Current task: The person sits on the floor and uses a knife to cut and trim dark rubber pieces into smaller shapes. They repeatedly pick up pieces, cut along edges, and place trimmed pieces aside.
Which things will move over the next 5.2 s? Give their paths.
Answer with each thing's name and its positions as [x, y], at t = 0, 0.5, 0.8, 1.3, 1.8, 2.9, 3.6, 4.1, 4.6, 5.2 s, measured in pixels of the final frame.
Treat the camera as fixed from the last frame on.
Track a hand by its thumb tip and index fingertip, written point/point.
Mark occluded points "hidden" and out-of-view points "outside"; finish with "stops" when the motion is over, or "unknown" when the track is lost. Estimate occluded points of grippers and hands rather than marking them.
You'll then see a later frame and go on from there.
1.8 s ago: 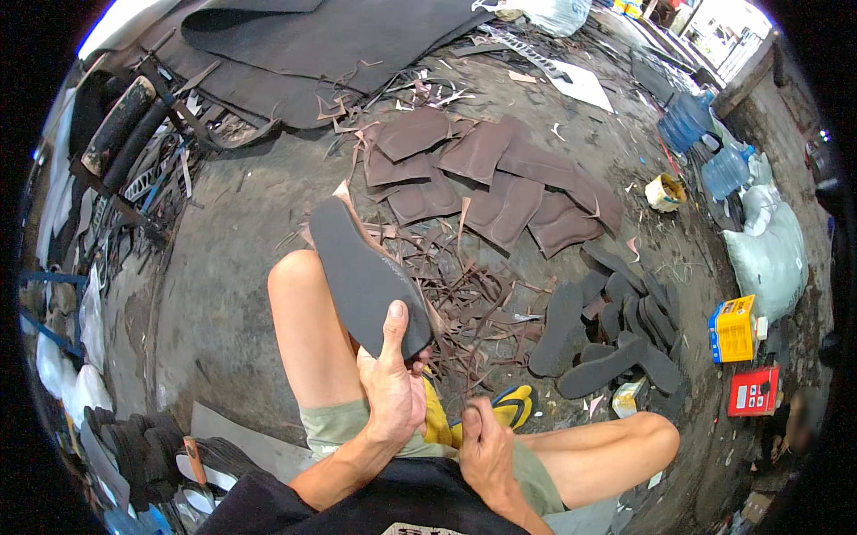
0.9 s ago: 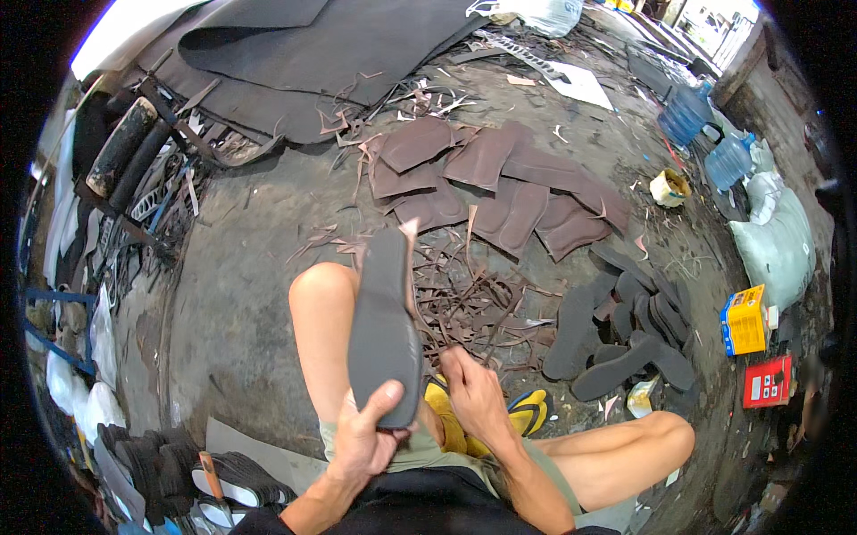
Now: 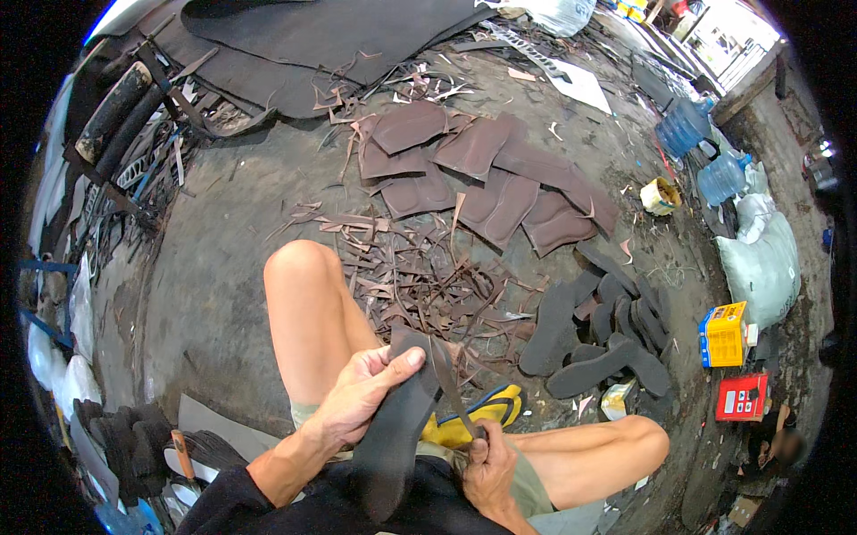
long knife with red handle: [453, 395] [457, 376] [562, 290] [454, 375] [412, 345] [613, 362] [467, 338] [443, 399] [406, 308] [399, 246]
dark rubber sole: [398, 425] [400, 445] [381, 215] [378, 289] [368, 314] [655, 339] stops
dark rubber sole with brown backing: [498, 207] [498, 207] [498, 207] [498, 207] [498, 207] [498, 207] [408, 189] [348, 283] [358, 289] [379, 288]
dark rubber sole with brown backing: hidden hidden hidden hidden hidden hidden [454, 198] [422, 257] [441, 269] [459, 263]
left hand: [413, 354]/[429, 361] [456, 421]/[459, 413] [319, 272]/[321, 258] [417, 305]/[428, 310] [403, 373]/[411, 375] [504, 250]/[486, 211] [403, 212]/[388, 214] [363, 298]/[360, 296] [380, 311]/[374, 301] [403, 308]/[399, 302]
right hand: [472, 431]/[477, 420] [489, 385]/[495, 396] [569, 351]/[519, 381] [473, 417]/[477, 404] [433, 384]/[434, 389] [565, 378]/[548, 374] [485, 386]/[465, 386] [463, 443]/[459, 447] [432, 375]/[437, 400] [402, 337]/[406, 321]

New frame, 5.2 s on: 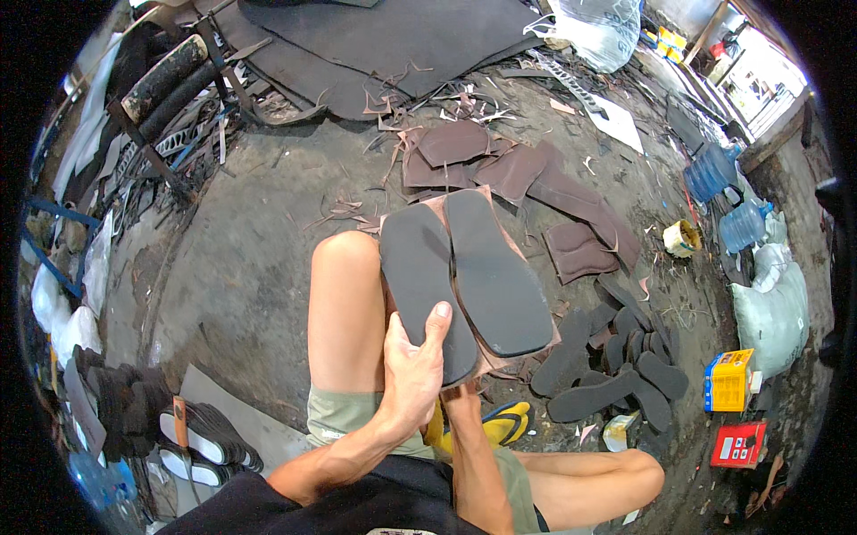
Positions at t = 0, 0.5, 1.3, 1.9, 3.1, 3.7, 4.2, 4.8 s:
long knife with red handle: [439, 251] [461, 220] [473, 362] [487, 362] [468, 405] [436, 299] [426, 263] [457, 332]
dark rubber sole with brown backing: [423, 284] [429, 279] [427, 371] [405, 374] [417, 277] [411, 289] [411, 301] [423, 394]
dark rubber sole with brown backing: [494, 274] [496, 272] [511, 309] stops
left hand: [442, 305]/[435, 302] [445, 305]/[438, 298] [433, 298]/[437, 317] [450, 362]/[438, 344] [439, 303]/[432, 309] [416, 339]/[410, 333] [402, 351]/[399, 348] [430, 326]/[446, 334]
right hand: [431, 337]/[435, 323] [461, 313]/[462, 310] [490, 378]/[476, 380] [518, 377]/[502, 394] [483, 428]/[480, 433] [456, 333]/[454, 352] [443, 298]/[439, 315] [452, 412]/[450, 409]

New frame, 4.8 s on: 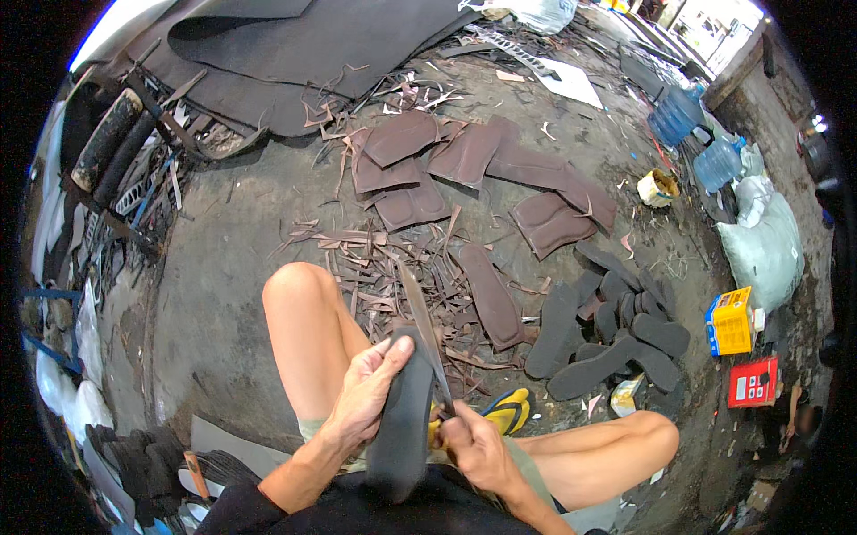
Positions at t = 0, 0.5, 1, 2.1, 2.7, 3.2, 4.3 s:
long knife with red handle: [428, 341] [442, 390] [515, 357] [482, 314] [603, 355] [530, 331] [540, 296]
dark rubber sole with brown backing: [403, 415] [407, 455] [407, 435] [399, 325] [658, 334] stops
dark rubber sole with brown backing: [489, 294] [489, 294] [489, 294] [489, 294] [489, 294] [470, 252] [461, 365]
left hand: [398, 344]/[418, 347] [428, 399]/[441, 404] [435, 377]/[442, 385] [405, 361]/[420, 377] [465, 286]/[496, 267] [463, 258]/[462, 274] [450, 379]/[447, 373]
right hand: [439, 425]/[439, 419] [499, 428]/[507, 417] [536, 355]/[534, 387] [446, 377]/[438, 380] [564, 374]/[549, 365] [530, 375]/[492, 386] [476, 385]/[481, 370]

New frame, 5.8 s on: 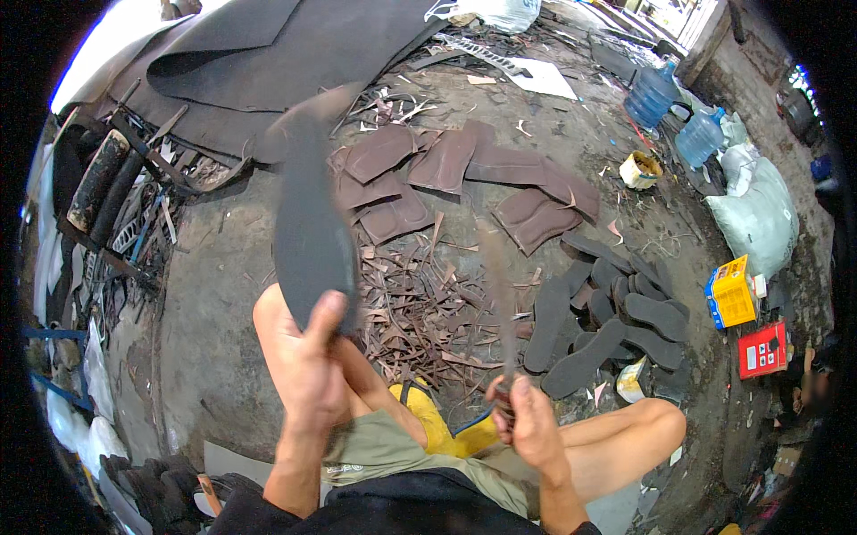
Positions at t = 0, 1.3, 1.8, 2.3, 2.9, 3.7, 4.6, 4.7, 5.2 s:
long knife with red handle: [505, 321] [394, 337] [458, 281] [447, 404] [411, 382] [459, 365] [405, 330] [444, 297] [631, 364]
dark rubber sole with brown backing: [313, 227] [364, 336] [420, 361] [406, 437] [411, 459] [357, 301] [369, 344] [370, 338] [659, 326]
left hand: [336, 285]/[320, 269] [375, 389]/[375, 381] [431, 433]/[427, 421] [394, 370]/[413, 377] [446, 419]/[450, 413] [399, 317]/[409, 318] [389, 379]/[407, 379] [396, 373]/[412, 381] [411, 255]/[394, 245]
right hand: [519, 377]/[491, 397] [432, 383]/[436, 390] [436, 365]/[437, 355] [475, 434]/[479, 425] [490, 404]/[509, 412] [472, 403]/[473, 398] [419, 372]/[426, 376] [425, 374]/[427, 370] [601, 362]/[587, 359]

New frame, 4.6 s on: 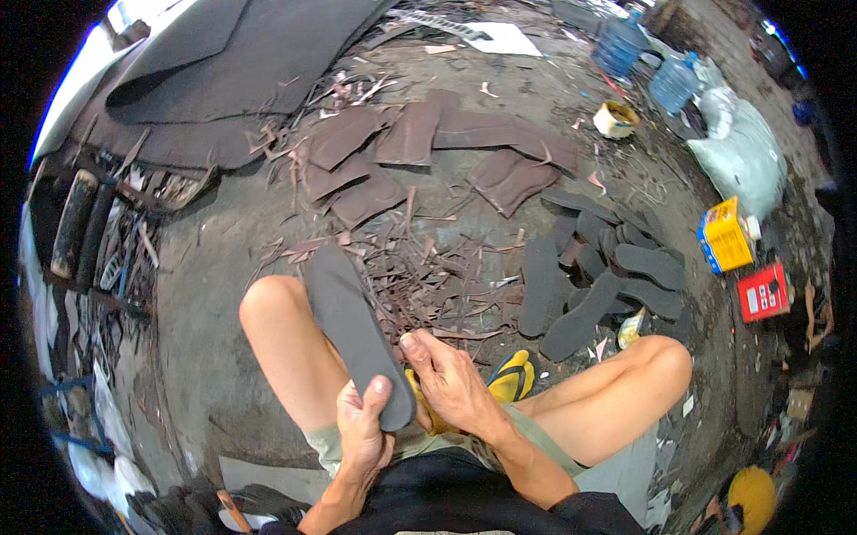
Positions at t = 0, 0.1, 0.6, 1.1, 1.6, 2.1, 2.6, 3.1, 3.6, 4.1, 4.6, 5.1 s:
long knife with red handle: [382, 314] [418, 274] [628, 320] [554, 287] [590, 279] [526, 287] [428, 373] [398, 328] [338, 265] [416, 244] [547, 236] [285, 356]
dark rubber sole with brown backing: [356, 332] [356, 326] [654, 276] stops
dark rubber sole with brown backing: [366, 198] [366, 198] [366, 198] [370, 181] [470, 304] [323, 234] [298, 302] [300, 303] [309, 311] [367, 352] [354, 362] [328, 319]
dark rubber sole with brown backing: hidden hidden hidden hidden [513, 318] [417, 221] [371, 245] [381, 241] [399, 251] [431, 276] stops
left hand: [371, 368]/[392, 365] [380, 360]/[400, 365] [387, 235]/[368, 227] [360, 219]/[353, 197] [413, 409]/[418, 388] [349, 294]/[337, 274] [323, 303]/[323, 298] [334, 304]/[329, 296] [349, 317]/[344, 307] [395, 394]/[386, 372] [324, 300]/[347, 311] [275, 289]/[292, 308]
right hand: [401, 356]/[412, 358] [408, 358]/[413, 352] [596, 321]/[581, 319] [513, 329]/[503, 328] [532, 339]/[514, 322] [530, 329]/[484, 358] [464, 415]/[466, 419] [421, 368]/[436, 375] [389, 340]/[387, 308] [397, 302]/[393, 317] [550, 324]/[505, 340] [361, 400]/[381, 382]

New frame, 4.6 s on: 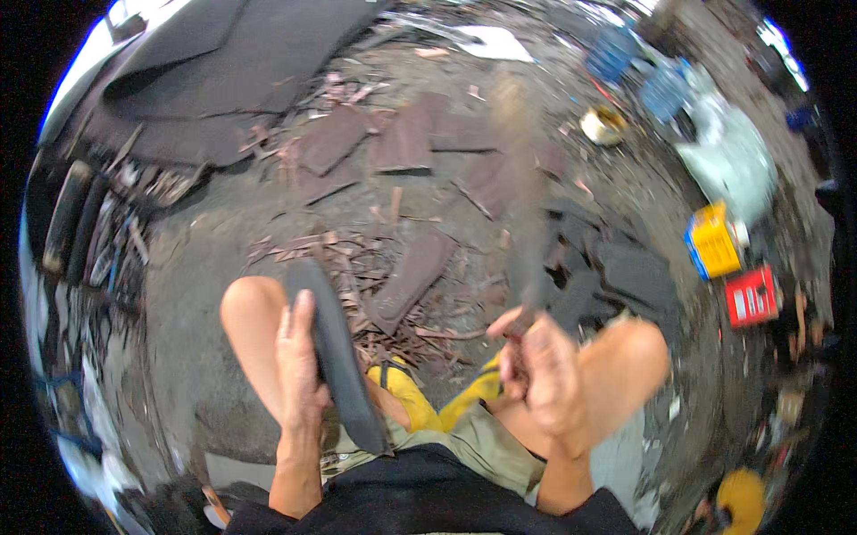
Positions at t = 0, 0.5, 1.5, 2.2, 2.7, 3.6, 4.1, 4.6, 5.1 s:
long knife with red handle: [525, 234] [267, 345] [408, 306] [424, 357] [423, 292] [352, 276] [311, 267] [635, 108] [672, 103]
dark rubber sole with brown backing: [335, 354] [295, 308] [376, 369] [382, 449] [275, 287] [298, 315] [303, 330] [324, 312] [380, 266]
left hand: [308, 295]/[330, 306] [260, 283]/[277, 302] [370, 312]/[377, 308] [419, 446]/[415, 410] [303, 307]/[300, 294] [323, 353]/[328, 349] [319, 371]/[330, 367] [346, 376]/[352, 359] [403, 352]/[396, 322]
right hand: [526, 319]/[484, 336] [341, 390]/[361, 375] [441, 356]/[448, 359] [447, 366]/[448, 383] [457, 352]/[445, 370] [390, 332]/[399, 347] [355, 307]/[369, 317] [608, 176]/[586, 196] [643, 130]/[621, 140]

